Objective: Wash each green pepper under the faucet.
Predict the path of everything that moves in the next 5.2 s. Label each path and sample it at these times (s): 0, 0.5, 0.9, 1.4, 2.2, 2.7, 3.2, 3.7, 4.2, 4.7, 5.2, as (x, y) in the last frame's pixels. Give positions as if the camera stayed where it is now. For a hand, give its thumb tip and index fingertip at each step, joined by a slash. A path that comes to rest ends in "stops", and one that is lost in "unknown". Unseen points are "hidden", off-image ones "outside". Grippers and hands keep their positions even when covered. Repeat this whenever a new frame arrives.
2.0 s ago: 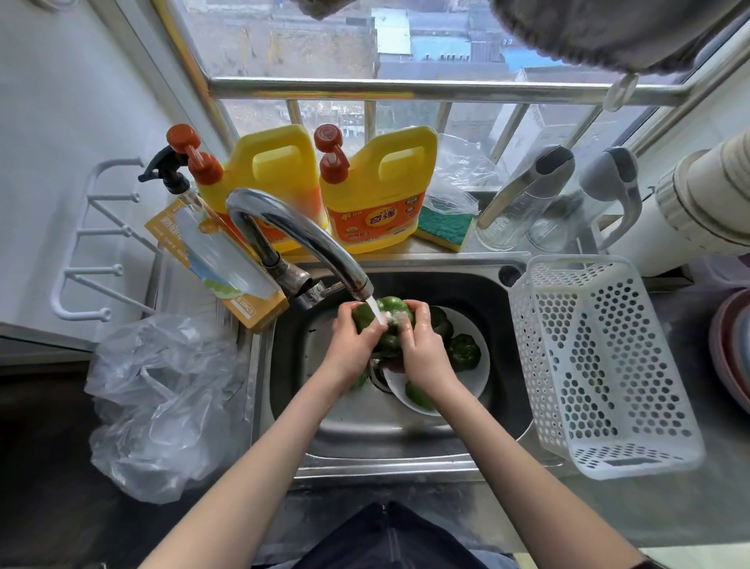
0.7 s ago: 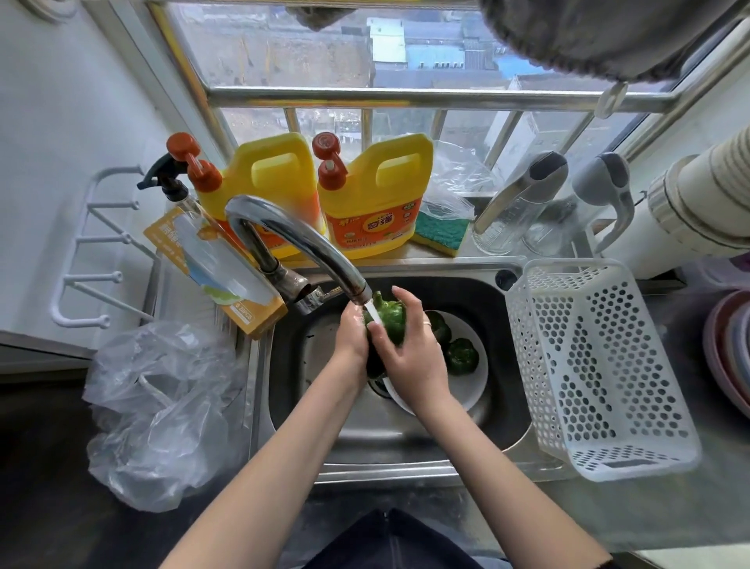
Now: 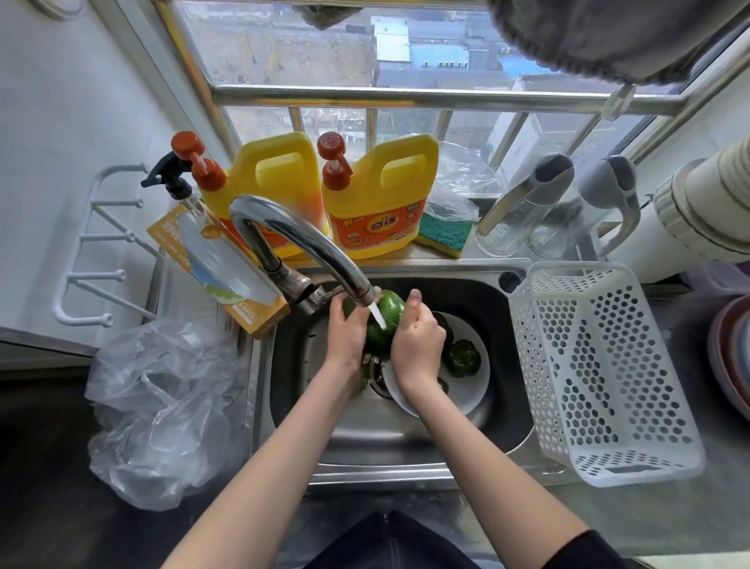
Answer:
large green bell pepper: (383, 319) (376, 319) (372, 351) (380, 331) (409, 352) (466, 390) stops
green bell pepper: (353, 371) (353, 371) (353, 371) (353, 371) (353, 371) (369, 348) (378, 336) (427, 297) (376, 360) (364, 382) (368, 364)
left hand: (385, 292)/(369, 290) (358, 286)/(391, 302) (363, 307)/(383, 316) (369, 315)/(395, 318) (374, 339)/(394, 362) (364, 346)/(373, 359) (378, 381)/(350, 361) (374, 320)/(391, 331) (359, 308)/(378, 316) (388, 314)/(382, 312) (379, 304)/(411, 319)
right hand: (415, 292)/(397, 322) (391, 324)/(399, 294) (381, 311)/(380, 316) (384, 310)/(397, 299) (398, 344)/(411, 331) (464, 372)/(483, 375) (440, 387)/(432, 365) (382, 328)/(385, 321) (377, 327)/(372, 308) (391, 309)/(387, 311) (386, 300)/(397, 299)

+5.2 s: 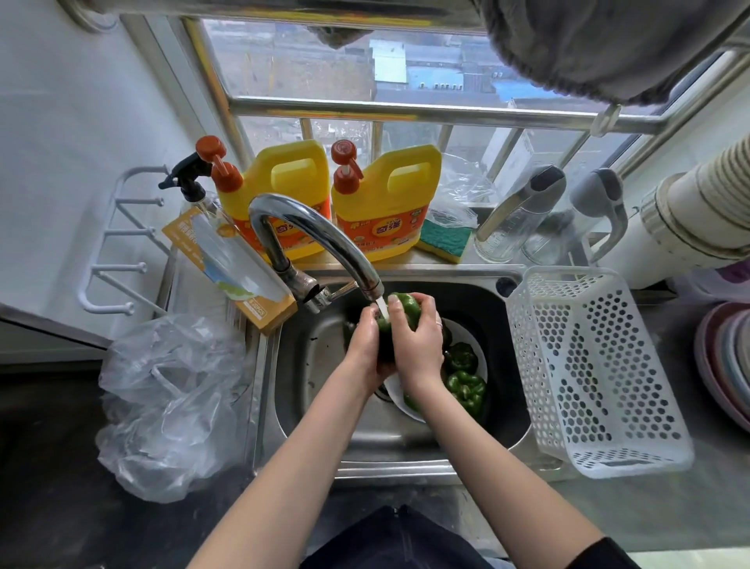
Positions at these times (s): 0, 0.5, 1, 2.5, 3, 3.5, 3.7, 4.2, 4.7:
green bell pepper: (397, 319) (382, 319) (382, 335) (399, 327) (384, 330) (381, 333) (374, 335) (378, 332) (385, 338)
left hand: (383, 303)/(414, 317) (379, 290)/(400, 297) (363, 296)/(372, 311) (389, 293)/(388, 292) (384, 308)/(386, 303) (377, 302)/(387, 310) (370, 303)/(384, 309) (384, 308)/(390, 307) (384, 311)/(403, 336)
right hand: (391, 297)/(401, 299) (374, 296)/(375, 287) (395, 302)/(377, 312) (392, 313)/(395, 304) (398, 303)/(388, 313) (369, 310)/(368, 307) (384, 299)/(368, 308) (392, 298)/(382, 307) (366, 347)/(372, 308)

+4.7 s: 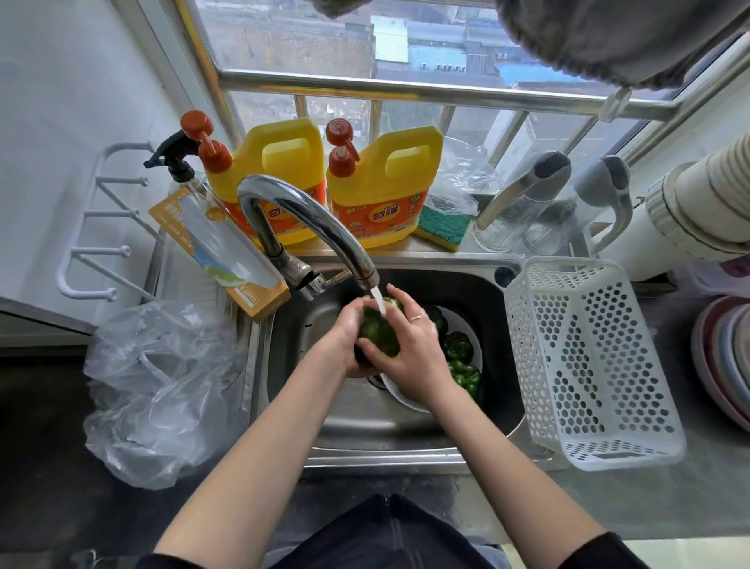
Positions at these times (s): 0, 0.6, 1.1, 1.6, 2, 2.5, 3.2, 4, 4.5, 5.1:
green bell pepper: (380, 328) (385, 316) (391, 347) (424, 339) (432, 352) stops
green bell pepper: hidden hidden (358, 315) (358, 315) (358, 315) (358, 316) (389, 317) (388, 326) (392, 316) (381, 330)
left hand: (379, 300)/(399, 326) (395, 292)/(389, 301) (404, 357)/(403, 321) (350, 364)/(361, 342) (363, 355)/(364, 342) (361, 355)/(370, 347) (374, 305)/(390, 319) (388, 305)/(398, 308) (386, 292)/(381, 290) (377, 299)/(379, 305)
right hand: (360, 337)/(367, 297) (393, 297)/(395, 305) (397, 315)/(374, 331) (417, 361)/(431, 327) (371, 382)/(373, 340) (362, 348)/(359, 320) (395, 301)/(370, 316) (389, 300)/(383, 295) (387, 305)/(400, 306) (392, 301)/(391, 314)

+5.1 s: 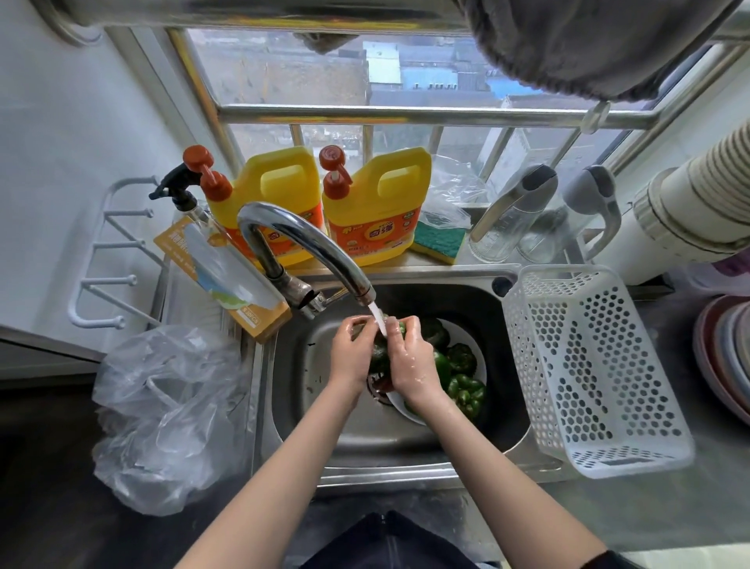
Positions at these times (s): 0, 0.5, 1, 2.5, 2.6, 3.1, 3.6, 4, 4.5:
green bell pepper: (380, 345) (385, 347) (391, 333) (396, 325) (393, 325) (386, 329) (390, 341) (387, 345) (361, 344)
left hand: (376, 314)/(379, 320) (359, 307)/(375, 324) (405, 311)/(396, 312) (392, 309)/(390, 302) (387, 303)/(388, 306) (370, 299)/(388, 315) (381, 311)/(393, 308) (373, 319)/(403, 336) (366, 311)/(386, 321)
right hand: (391, 315)/(391, 328) (382, 327)/(383, 316) (403, 321)/(412, 327) (395, 315)/(411, 307) (392, 318)/(407, 299) (367, 338)/(388, 306) (400, 316)/(389, 323) (404, 305)/(391, 312) (350, 331)/(345, 320)

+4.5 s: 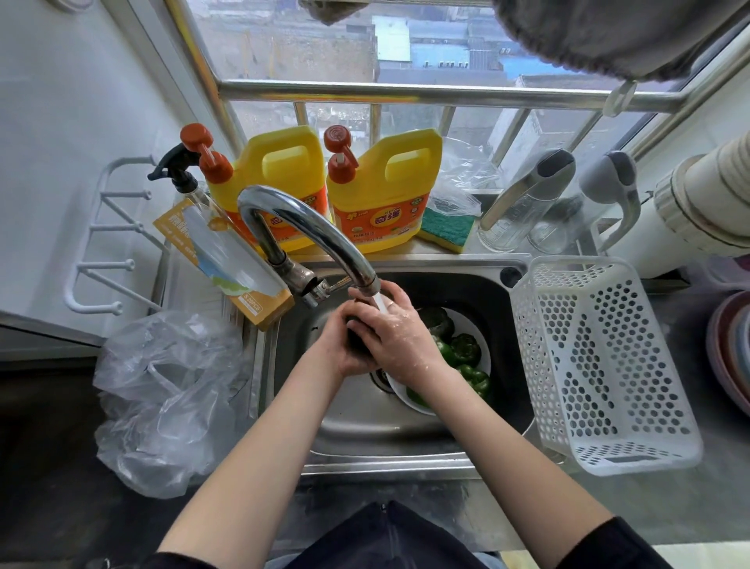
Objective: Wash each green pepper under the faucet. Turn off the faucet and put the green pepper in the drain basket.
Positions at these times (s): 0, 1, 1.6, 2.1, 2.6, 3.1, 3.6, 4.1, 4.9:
green bell pepper: (441, 351) (441, 351) (441, 351) (441, 351) (441, 351) (441, 351) (429, 348) (424, 348) (567, 307)
green bell pepper: (364, 333) (465, 333) (458, 328) (468, 333) stops
chrome faucet handle: (337, 284) hidden hidden hidden (327, 271) (331, 259) stops
left hand: (370, 300)/(391, 311) (369, 318)/(378, 321) (345, 291)/(358, 294) unknown
right hand: (354, 321)/(348, 309) (457, 326)/(455, 315) (444, 307)/(435, 297) unknown

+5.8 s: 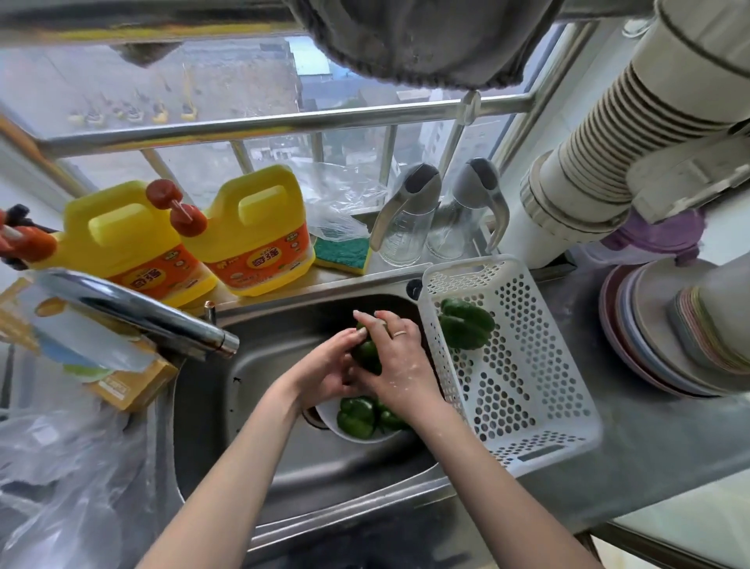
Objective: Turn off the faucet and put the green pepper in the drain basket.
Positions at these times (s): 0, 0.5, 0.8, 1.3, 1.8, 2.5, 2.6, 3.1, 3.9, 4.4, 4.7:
large green bell pepper: (393, 417) (393, 417) (393, 417) (394, 410) (376, 392) (502, 346) (500, 344) (502, 358) stops
green bell pepper: (369, 354) (517, 287) (491, 286) (495, 291) stops
small green bell pepper: (356, 417) (356, 417) (356, 417) (356, 417) (356, 417) (356, 417) (356, 417) (356, 417) (351, 412) (364, 375) (388, 361)
left hand: (368, 330)/(381, 332) (372, 347)/(377, 351) (369, 347)/(375, 351) (362, 381)/(364, 376) (361, 364)/(367, 367) (452, 350)/(422, 300) (453, 349)/(425, 299) (382, 329)/(375, 330) (298, 405)/(304, 405) (373, 368)/(369, 349) (367, 348)/(380, 356)
right hand: (352, 366)/(357, 309) (500, 274)/(535, 263) (484, 285)/(498, 259) (372, 404)/(387, 352) (365, 412)/(382, 362) (475, 347)/(522, 321) (472, 346)/(516, 321) (393, 372)/(384, 367) (357, 431)/(355, 385) (339, 404)/(373, 347) (364, 376)/(391, 331)

